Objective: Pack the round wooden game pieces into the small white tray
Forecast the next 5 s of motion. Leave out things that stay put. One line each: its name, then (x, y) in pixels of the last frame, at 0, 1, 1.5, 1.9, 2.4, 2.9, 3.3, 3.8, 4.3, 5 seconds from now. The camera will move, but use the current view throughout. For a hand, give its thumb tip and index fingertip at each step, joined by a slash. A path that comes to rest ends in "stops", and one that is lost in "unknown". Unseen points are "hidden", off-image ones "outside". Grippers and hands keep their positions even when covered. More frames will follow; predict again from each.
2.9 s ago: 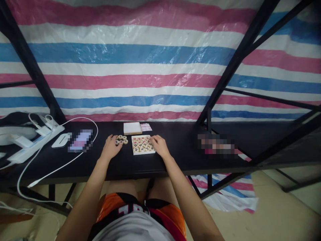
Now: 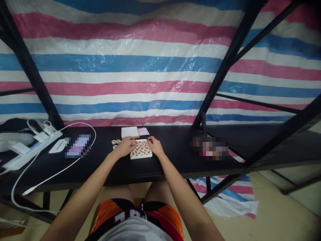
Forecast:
round wooden game piece: (114, 147) (140, 140) hidden hidden hidden hidden hidden hidden hidden hidden
round wooden game piece: (118, 146) (118, 146) (118, 146) (118, 146) (129, 146) (136, 143) hidden hidden hidden hidden
round wooden game piece: (124, 146) (124, 146) (124, 146) (124, 146) (124, 146) (124, 146) (124, 146) (126, 145) (125, 145) (135, 146)
left hand: (135, 145)/(137, 144) (141, 143)/(143, 142) (129, 142)/(131, 142) (121, 147)/(121, 146) (131, 147)/(132, 146) (136, 145)/(136, 140) (123, 144)/(123, 146) (125, 147)/(127, 145) (127, 147)/(125, 147) (137, 147)/(138, 145)
right hand: (148, 140)/(147, 139) (148, 140)/(147, 139) (147, 141)/(147, 140) (147, 141)/(147, 141) (144, 140)/(143, 139) (142, 141)/(140, 138) (147, 141)/(146, 143) (148, 143)/(145, 143) (147, 141)/(145, 143) (138, 145)/(136, 144)

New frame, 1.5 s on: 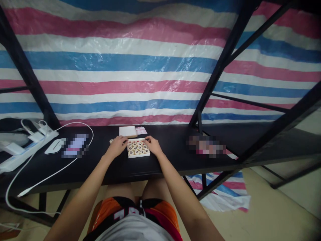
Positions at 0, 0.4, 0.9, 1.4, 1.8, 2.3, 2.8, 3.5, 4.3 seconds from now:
round wooden game piece: (117, 146) (117, 146) (128, 146) (135, 143) hidden hidden hidden hidden hidden
round wooden game piece: (123, 145) (123, 145) (123, 145) (123, 145) (123, 145) (125, 145) (124, 145) (134, 146) hidden
left hand: (128, 142)/(130, 142) (119, 147)/(120, 146) (130, 147)/(131, 145) (135, 145)/(135, 140) (122, 144)/(122, 146) (124, 147)/(125, 145) (126, 147)/(124, 147) (136, 147)/(137, 144) (118, 144)/(119, 143)
right hand: (145, 141)/(145, 140) (146, 141)/(145, 140) (143, 140)/(142, 139) (141, 141)/(139, 138) (145, 141)/(145, 142) (146, 142)/(144, 142) (146, 141)/(144, 143) (137, 144)/(135, 144) (145, 139)/(146, 141)

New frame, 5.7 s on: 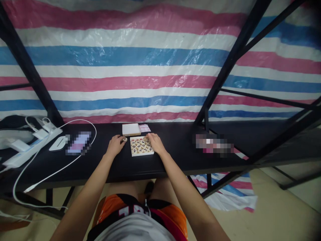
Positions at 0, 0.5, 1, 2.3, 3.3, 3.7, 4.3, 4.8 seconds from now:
round wooden game piece: (125, 139) (128, 138) (140, 138) hidden hidden hidden hidden hidden
round wooden game piece: (119, 138) (119, 138) (119, 138) (120, 140) (138, 138) hidden hidden hidden
round wooden game piece: (115, 139) (115, 139) (115, 139) (115, 139) (115, 139) (115, 139) (117, 140) (131, 139)
left hand: (125, 141)/(125, 138) (129, 140)/(128, 137) (141, 139)/(142, 140) (122, 142)/(123, 141) (140, 139)/(141, 138) (138, 139)/(139, 139) (118, 142)/(121, 141) (132, 139)/(132, 140)

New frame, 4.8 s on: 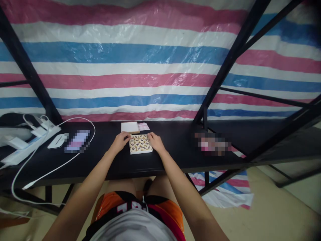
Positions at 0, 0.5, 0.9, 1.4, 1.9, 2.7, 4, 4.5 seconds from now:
folded pink and white paper: (143, 126) (143, 126) (150, 128) (151, 132) (158, 130) (154, 130) (142, 141) (140, 143)
left hand: (130, 137)/(131, 138) (130, 139)/(132, 140) (131, 140)/(133, 137) (132, 140)/(133, 138) (131, 140)/(133, 138) (131, 139)/(133, 138) (133, 142)/(134, 136) (135, 145)/(136, 143)
right hand: (149, 134)/(147, 137) (148, 131)/(147, 132) (149, 133)/(150, 132) (152, 135)/(152, 135) (149, 136)/(151, 134) (155, 133)/(152, 132) (143, 138)/(144, 134) (145, 137)/(144, 134)

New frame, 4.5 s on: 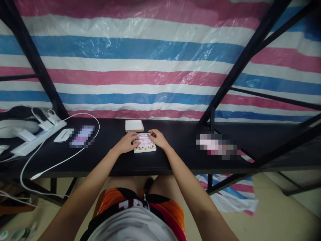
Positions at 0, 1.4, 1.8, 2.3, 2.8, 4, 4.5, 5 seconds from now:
printed yellow box lid: (134, 126) (135, 125) (132, 126) (133, 125) (138, 124) (139, 140) stops
left hand: (139, 143)/(140, 140) (132, 130)/(132, 123) (126, 127)/(126, 127) (126, 129)/(126, 131) (131, 128)/(132, 131) (133, 133)/(133, 132) (138, 139)/(136, 132) (138, 143)/(137, 134)
right hand: (149, 136)/(148, 133) (148, 133)/(146, 133) (148, 132)/(147, 133) (148, 128)/(147, 132) (147, 129)/(146, 129) (145, 131)/(144, 130) (143, 134)/(142, 132) (144, 131)/(145, 133)

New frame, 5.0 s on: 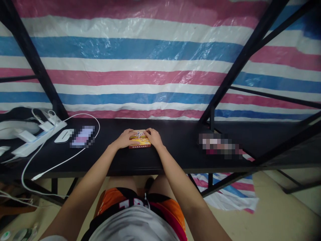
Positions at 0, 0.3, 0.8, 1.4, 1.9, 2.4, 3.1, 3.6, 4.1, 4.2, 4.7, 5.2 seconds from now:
printed yellow box lid: (139, 139) (139, 138) (139, 136) (140, 132) (139, 126) (138, 136) (136, 147) (136, 126) (136, 127) (136, 126) (136, 128) (135, 129)
left hand: (139, 143)/(138, 134) (139, 146)/(138, 133) (138, 148)/(139, 132) (139, 137)/(131, 121) (136, 135)/(135, 132) (132, 135)/(133, 129) (129, 130)/(133, 125) (133, 129)/(133, 133) (132, 126)/(133, 136) (132, 127)/(133, 136) (132, 127)/(133, 137) (133, 130)/(131, 137)
right hand: (144, 131)/(145, 132) (143, 132)/(145, 136) (141, 133)/(143, 131) (144, 130)/(145, 127) (143, 133)/(143, 127) (142, 134)/(140, 129) (145, 131)/(140, 128) (141, 134)/(142, 129) (143, 132)/(143, 131) (143, 132)/(144, 131) (144, 130)/(144, 132) (144, 130)/(144, 134)

